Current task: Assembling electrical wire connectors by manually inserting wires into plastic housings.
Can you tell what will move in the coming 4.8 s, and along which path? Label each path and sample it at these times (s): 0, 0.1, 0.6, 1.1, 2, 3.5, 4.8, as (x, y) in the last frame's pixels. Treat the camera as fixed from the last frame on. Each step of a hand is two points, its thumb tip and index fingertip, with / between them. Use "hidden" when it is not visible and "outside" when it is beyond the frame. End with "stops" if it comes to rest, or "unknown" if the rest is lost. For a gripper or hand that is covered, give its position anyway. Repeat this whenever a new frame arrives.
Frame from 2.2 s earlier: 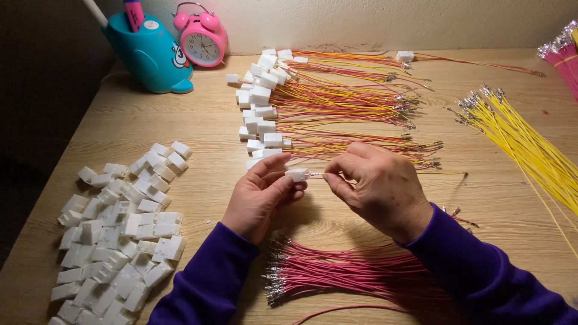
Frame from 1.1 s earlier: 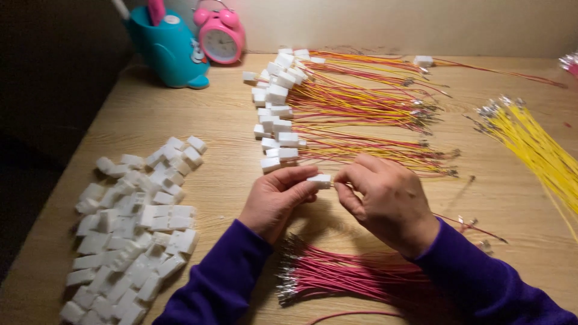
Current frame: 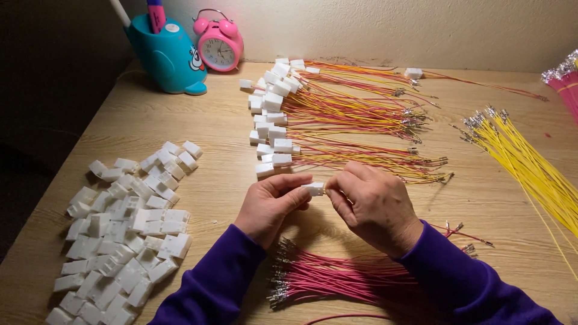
white plastic connector housing: (313, 189) (314, 190) (313, 188) (314, 189) (316, 188) (281, 175) (281, 175)
white plastic connector housing: (192, 148) (192, 148) (192, 148) (192, 148) (192, 148) (192, 148) (296, 157)
yellow wire with metal terminals: (388, 184) (389, 185) (389, 183) (388, 184) (388, 183) (364, 185) hidden
red wire with metal terminals: (390, 204) (391, 205) (389, 203) (388, 204) (390, 202) (368, 184) hidden
red wire with metal terminals: hidden hidden hidden hidden hidden (371, 266) (439, 188)
left hand: (312, 190)/(310, 175) (313, 190)/(312, 176) (309, 189)/(309, 175) (310, 190)/(309, 176) (311, 189)/(311, 180) (278, 170)/(282, 156) (288, 154)/(299, 142)
right hand: (327, 186)/(335, 192) (327, 187)/(334, 193) (325, 184)/(335, 191) (324, 185)/(334, 192) (327, 184)/(328, 188) (319, 265)/(328, 252) (378, 167)/(374, 171)

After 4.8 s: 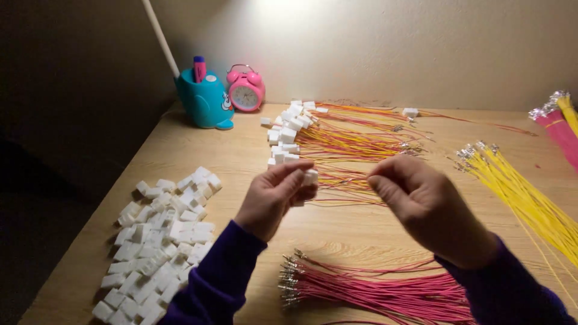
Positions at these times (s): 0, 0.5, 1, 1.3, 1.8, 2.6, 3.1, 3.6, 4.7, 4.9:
white plastic connector housing: (309, 178) (328, 202) (331, 199) (323, 197) (328, 196) (325, 195) (326, 196) (330, 199) stops
red wire with metal terminals: (420, 199) (404, 214) (407, 216) (406, 210) (406, 213) (406, 212) (408, 213) (410, 216) (408, 222) (406, 224)
left hand: (302, 175)/(311, 166) (320, 197)/(330, 195) (325, 198)/(330, 192) (325, 202)/(322, 182) (322, 196)/(323, 187) (325, 203)/(324, 186) (323, 200)/(323, 188) (325, 204)/(324, 189) stops
right hand: (372, 183)/(370, 186) (348, 199)/(347, 200) (348, 198)/(345, 197) (352, 189)/(347, 190) (351, 191)/(350, 193) (354, 194)/(353, 196) (354, 192)/(354, 197) (350, 199)/(353, 203) (345, 204)/(342, 204) (342, 203)/(339, 205)

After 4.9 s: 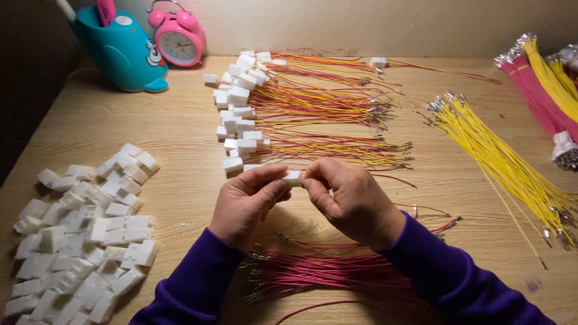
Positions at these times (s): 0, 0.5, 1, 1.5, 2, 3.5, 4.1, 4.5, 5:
white plastic connector housing: (292, 178) (284, 178) (293, 175) (290, 174) (285, 175) (275, 175) stops
red wire with metal terminals: (381, 199) (379, 196) (383, 198) (380, 200) (379, 191) (353, 184) stops
yellow wire with metal terminals: hidden hidden hidden hidden hidden (494, 160) (517, 155) (523, 153) (525, 162)
left hand: (288, 182)/(285, 164) (276, 188)/(276, 171) (289, 178)/(285, 163) (284, 177)/(282, 161) (278, 185)/(276, 169) (268, 180)/(270, 170) stops
right hand: (307, 180)/(303, 181) (310, 182)/(313, 186) (310, 178)/(305, 180) (305, 177)/(301, 178) (303, 182)/(305, 179) (457, 124)/(463, 132) (486, 112)/(482, 123) (480, 110)/(484, 113) (487, 116)/(487, 124)

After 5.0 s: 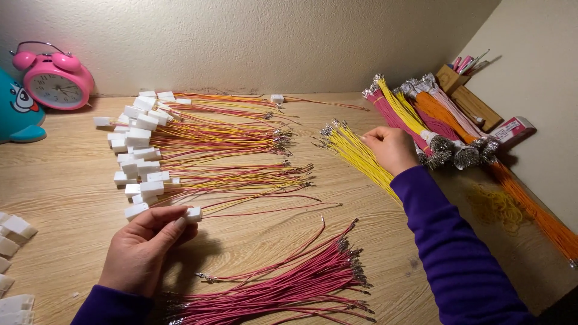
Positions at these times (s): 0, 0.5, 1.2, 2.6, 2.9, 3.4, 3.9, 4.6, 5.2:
white plastic connector housing: (193, 214) (193, 214) (194, 213) (199, 217) (196, 215) (189, 212) (155, 178) (148, 178) (159, 185)
red wire with metal terminals: (271, 210) (271, 213) (270, 199) (273, 198) (272, 198) (274, 198) (245, 170) (242, 170) hidden
yellow wire with metal terminals: (394, 169) (314, 189) (278, 197) (270, 192) (270, 192) (264, 196) (245, 172) (242, 171) hidden
left hand: (183, 222)/(185, 210) (186, 217)/(186, 203) (188, 216)/(187, 199) (193, 219)/(193, 205) (189, 217)/(189, 202) (187, 214)/(184, 199) (151, 178)/(144, 164) (133, 168)/(142, 167) (143, 180)/(130, 163)
right hand: (364, 138)/(365, 143) (265, 190)/(268, 188) (223, 205)/(230, 207) (206, 211)/(216, 215) (210, 211)/(211, 215) (219, 210)/(217, 207) (305, 163)/(300, 164) (298, 161)/(296, 162) (253, 257)/(256, 248)

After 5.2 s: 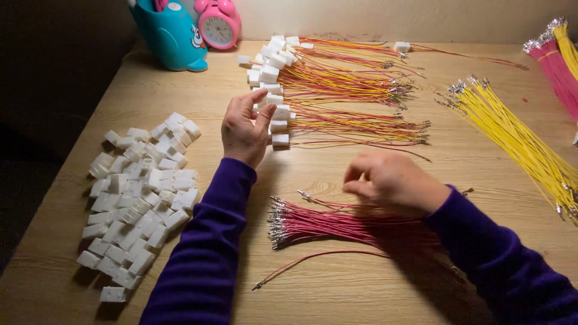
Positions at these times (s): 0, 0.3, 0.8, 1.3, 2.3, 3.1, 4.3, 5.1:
white plastic connector housing: (191, 129) (204, 124) (227, 115) (255, 103) (334, 150) (336, 149) (328, 145) (328, 148)
red wire with metal terminals: (366, 207) (372, 204) (375, 194) (412, 158) (401, 171) (402, 165) (410, 152) (413, 147)
left hand: (271, 104)/(264, 89) (235, 118)/(236, 97) (199, 135)/(193, 116) (251, 102)/(249, 110) (333, 154)/(336, 141) (337, 156)/(334, 137) (326, 150)/(326, 135) (325, 154)/(324, 138)
right hand: (347, 189)/(351, 183) (324, 201)/(336, 197) (327, 194)/(333, 192) (365, 145)/(361, 147) (343, 148)/(342, 147) (346, 144)/(347, 142) (362, 136)/(357, 137) (362, 142)/(362, 147)

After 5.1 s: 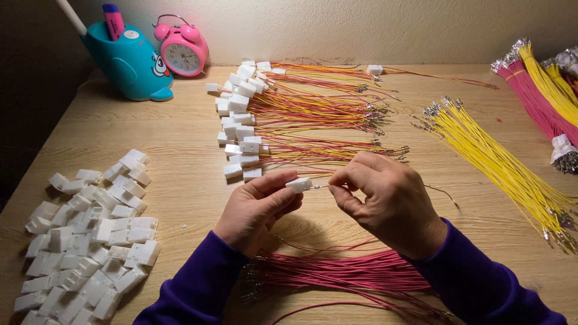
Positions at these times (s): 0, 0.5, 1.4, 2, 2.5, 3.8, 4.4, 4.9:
white plastic connector housing: (299, 185) (302, 188) (301, 189) (289, 187) (286, 186) (289, 188) (290, 184) (287, 183)
red wire with metal terminals: (388, 183) (386, 182) (377, 184) (380, 184) (365, 192) (371, 194) (369, 189) (371, 187)
yellow wire with metal terminals: hidden hidden hidden hidden (491, 164) (516, 162) (381, 182) (383, 195)
left hand: (295, 192)/(295, 173) (297, 193)/(297, 175) (295, 195)/(295, 177) (278, 197)/(282, 178) (276, 195)/(280, 177) (279, 195)/(284, 180) (288, 189)/(288, 172) (284, 187)/(284, 171)
right hand: (332, 182)/(333, 189) (326, 182)/(327, 191) (315, 192)/(314, 193) (318, 191)/(321, 194) (429, 133)/(434, 135) (464, 113)/(462, 113) (324, 170)/(324, 179) (319, 176)/(327, 184)

